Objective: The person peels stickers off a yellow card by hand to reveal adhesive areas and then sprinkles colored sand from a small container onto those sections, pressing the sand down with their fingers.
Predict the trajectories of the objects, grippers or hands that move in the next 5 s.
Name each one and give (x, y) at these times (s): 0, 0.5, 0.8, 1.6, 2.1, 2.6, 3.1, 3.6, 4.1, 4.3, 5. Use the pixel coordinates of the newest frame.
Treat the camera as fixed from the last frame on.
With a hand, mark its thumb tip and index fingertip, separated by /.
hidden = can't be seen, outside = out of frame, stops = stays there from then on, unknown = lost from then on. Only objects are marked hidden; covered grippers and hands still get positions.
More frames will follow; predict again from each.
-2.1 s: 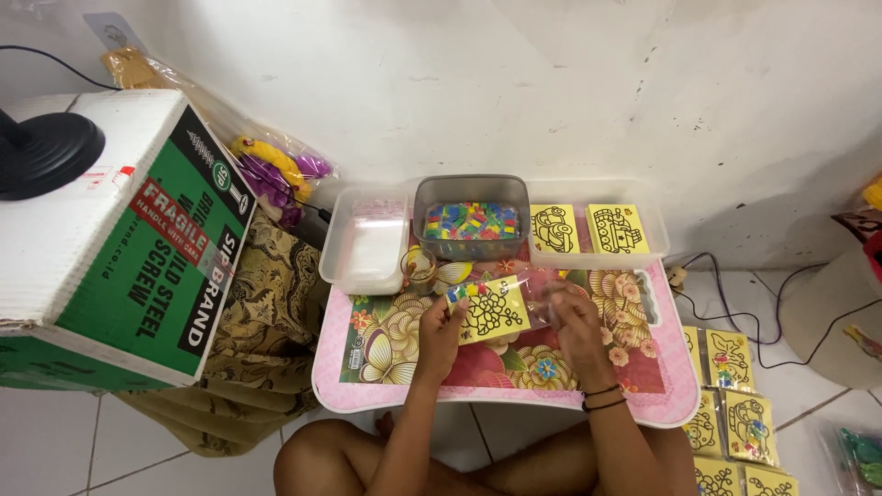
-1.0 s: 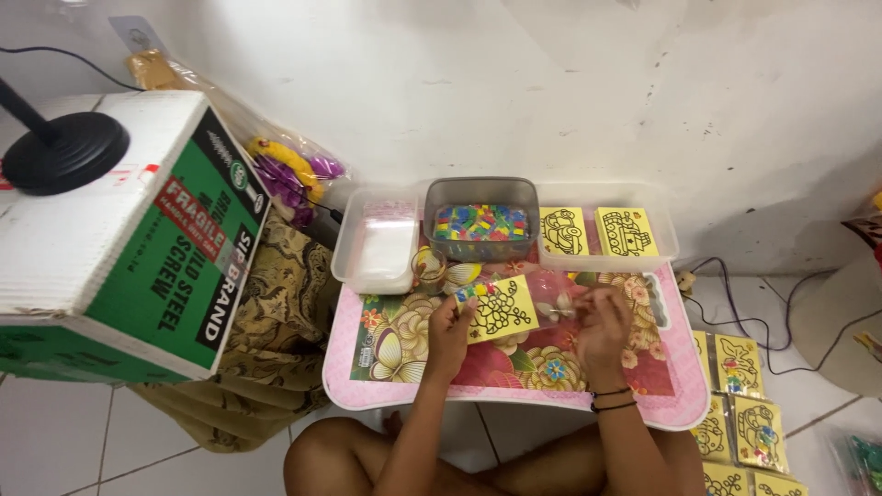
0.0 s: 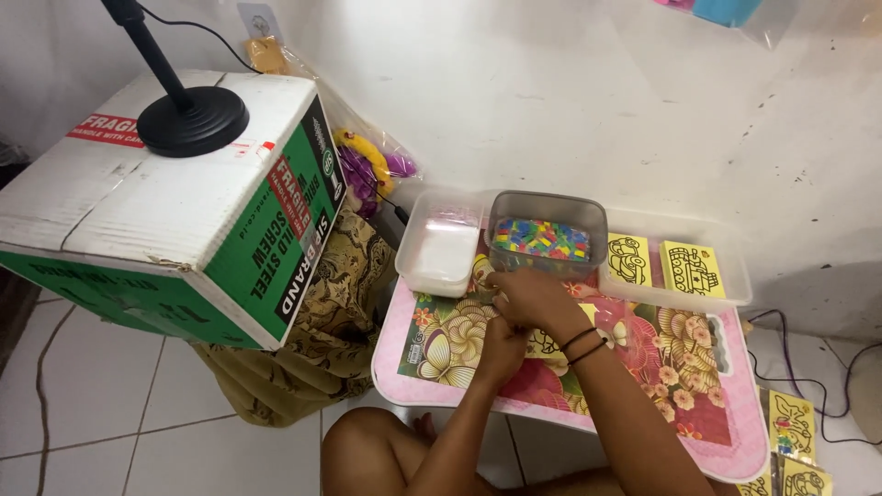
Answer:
yellow grape card in clear bag with colored pieces: (543, 344) (548, 344) (551, 342) (559, 337) (560, 339) (566, 343) stops
right hand: (501, 298)/(490, 280) (503, 288)/(493, 278) (504, 286)/(496, 273) (672, 315)/(669, 310) (667, 341)/(668, 338) (658, 351)/(668, 354) (661, 348)/(665, 347) (666, 356)/(668, 349) (668, 357)/(672, 336) (676, 353)/(673, 344) (684, 351)/(689, 352)

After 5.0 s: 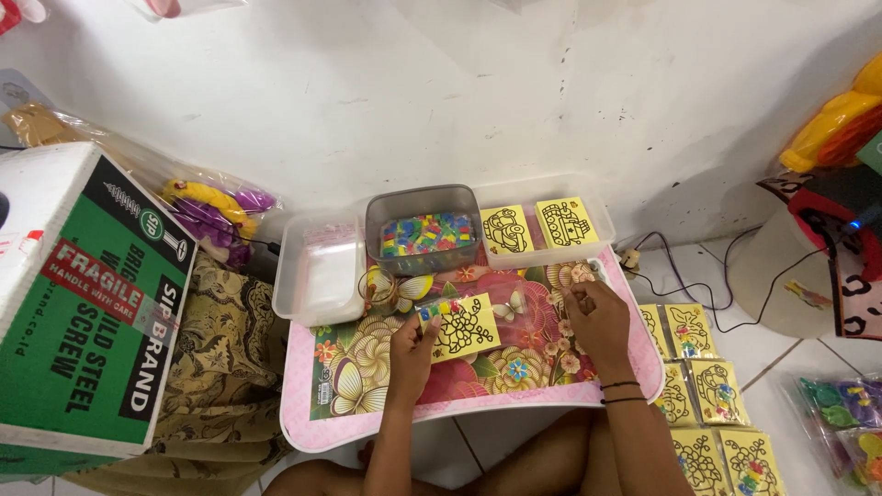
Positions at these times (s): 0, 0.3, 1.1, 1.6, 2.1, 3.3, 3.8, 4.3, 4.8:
yellow grape card in clear bag with colored pieces: (463, 328) (463, 327) (462, 326) (459, 324) (456, 324) (451, 319) stops
left hand: (435, 318)/(447, 325) (434, 318)/(444, 325) (432, 318)/(443, 321) (430, 315)/(442, 318) (427, 313)/(438, 316) (424, 308)/(432, 314) stops
right hand: (565, 296)/(569, 295) (585, 280)/(588, 292) (548, 314)/(542, 305) (532, 321)/(525, 311) (501, 319)/(500, 313) (504, 306)/(497, 307) (496, 323)/(494, 310) (486, 332)/(491, 314) (492, 331)/(494, 322)

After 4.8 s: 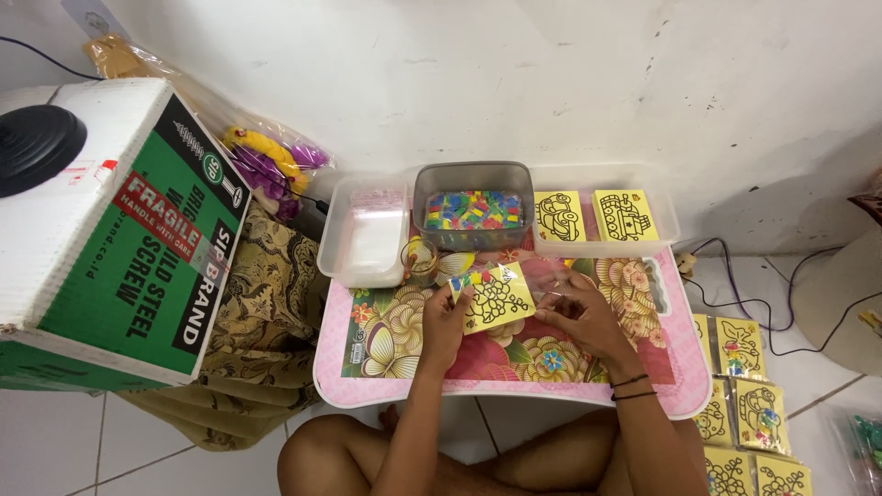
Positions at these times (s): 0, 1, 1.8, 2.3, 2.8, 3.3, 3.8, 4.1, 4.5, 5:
yellow grape card in clear bag with colored pieces: (496, 298) (500, 295) (519, 304) (515, 298) (519, 302) (515, 298) (509, 292) (504, 288) (501, 284) (514, 291)
left hand: (469, 285)/(474, 289) (477, 286)/(480, 289) (500, 323)/(500, 309) (502, 319)/(499, 307) (501, 321)/(503, 309) (500, 316)/(502, 303) (497, 311)/(497, 301) (492, 307)/(491, 296) (490, 305)/(489, 292) (503, 311)/(501, 299)
right hand: (537, 317)/(540, 309) (540, 306)/(549, 271) (558, 293)/(583, 249) (554, 297)/(549, 286) (547, 302)/(549, 303) (557, 298)/(552, 278) (556, 302)/(562, 259) (548, 309)/(546, 274) (553, 302)/(545, 285) (532, 325)/(534, 316)

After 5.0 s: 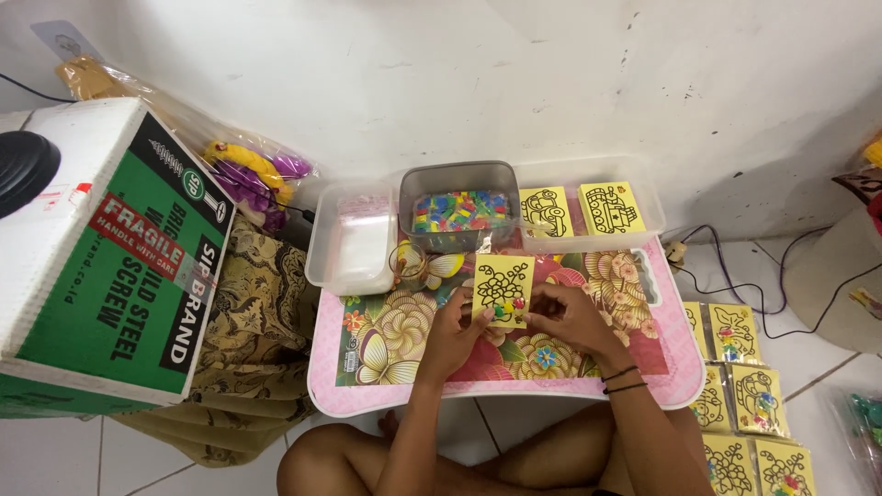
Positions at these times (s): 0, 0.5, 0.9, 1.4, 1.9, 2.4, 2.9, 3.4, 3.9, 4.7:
yellow grape card in clear bag with colored pieces: (503, 289) (504, 288) (502, 289) (503, 290) (503, 290) (492, 283) (491, 282) (486, 281) (494, 286) (496, 289)
right hand: (523, 322)/(524, 313) (521, 312)/(534, 316) (531, 308)/(529, 309) (527, 309)/(530, 310) (532, 309)/(529, 301) (523, 317)/(519, 299) (521, 320)/(522, 304) (526, 312)/(522, 302) (528, 307)/(522, 311) (526, 324)/(525, 292)

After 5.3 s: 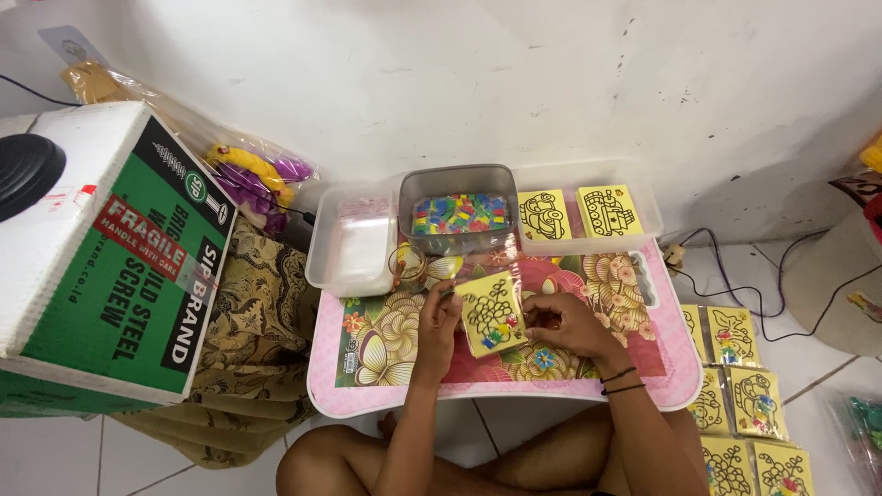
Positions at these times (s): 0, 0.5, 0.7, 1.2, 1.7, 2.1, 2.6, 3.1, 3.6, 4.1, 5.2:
yellow grape card in clear bag with colored pieces: (492, 313) (496, 324) (492, 319) (487, 311) (483, 299) (483, 299) (485, 303) (490, 306) (496, 321) (503, 339) (515, 333)
left hand: (458, 295)/(461, 283) (473, 300)/(472, 300) (463, 294)/(463, 289) (454, 294)/(453, 289) (448, 292)/(446, 288) (444, 291)/(443, 288) (449, 294)/(447, 290) (455, 294)/(453, 290) (466, 299)/(454, 276) (479, 308)/(460, 266) (482, 308)/(481, 291)
right hand: (526, 337)/(521, 317) (526, 324)/(518, 317) (527, 327)/(516, 312) (527, 332)/(518, 304) (522, 324)/(526, 306) (533, 307)/(526, 305) (533, 313)/(529, 313) (528, 323)/(528, 319) (539, 300)/(539, 282) (527, 316)/(523, 291) (532, 297)/(535, 308)

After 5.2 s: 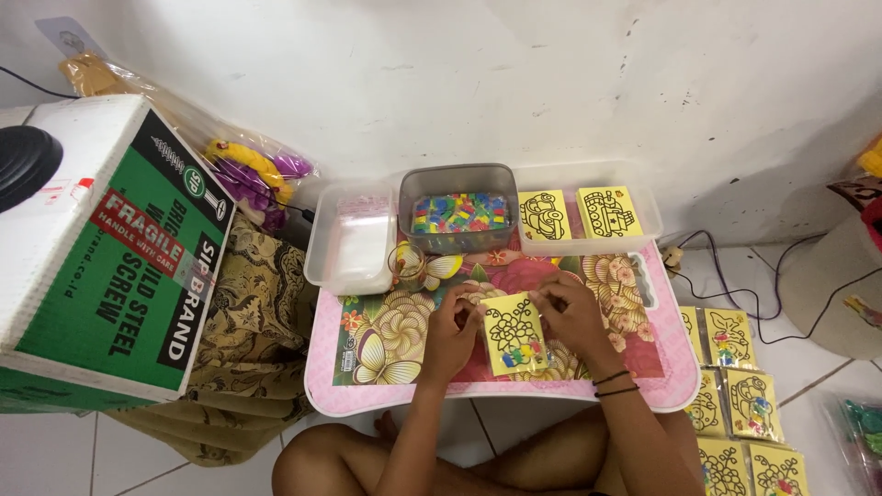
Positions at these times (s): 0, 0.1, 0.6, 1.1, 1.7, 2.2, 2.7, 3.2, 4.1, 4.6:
yellow grape card in clear bag with colored pieces: (514, 333) (513, 331) (520, 312) (512, 307) (516, 308) (522, 309) (524, 309) (526, 308) (715, 341) (845, 494)
left hand: (480, 308)/(479, 291) (479, 304)/(479, 291) (510, 316)/(507, 291) (508, 311)/(501, 285) (509, 313)/(503, 285) (508, 312)/(504, 285) (516, 320)/(507, 289) (516, 321)/(514, 285) (495, 317)/(503, 292) (498, 321)/(501, 300)
right hand: (531, 297)/(534, 308) (526, 295)/(536, 303) (539, 280)/(549, 273) (514, 303)/(512, 277) (517, 301)/(513, 275) (532, 305)/(533, 263) (538, 288)/(541, 269) (545, 287)/(546, 275) (758, 334)/(766, 321) outside

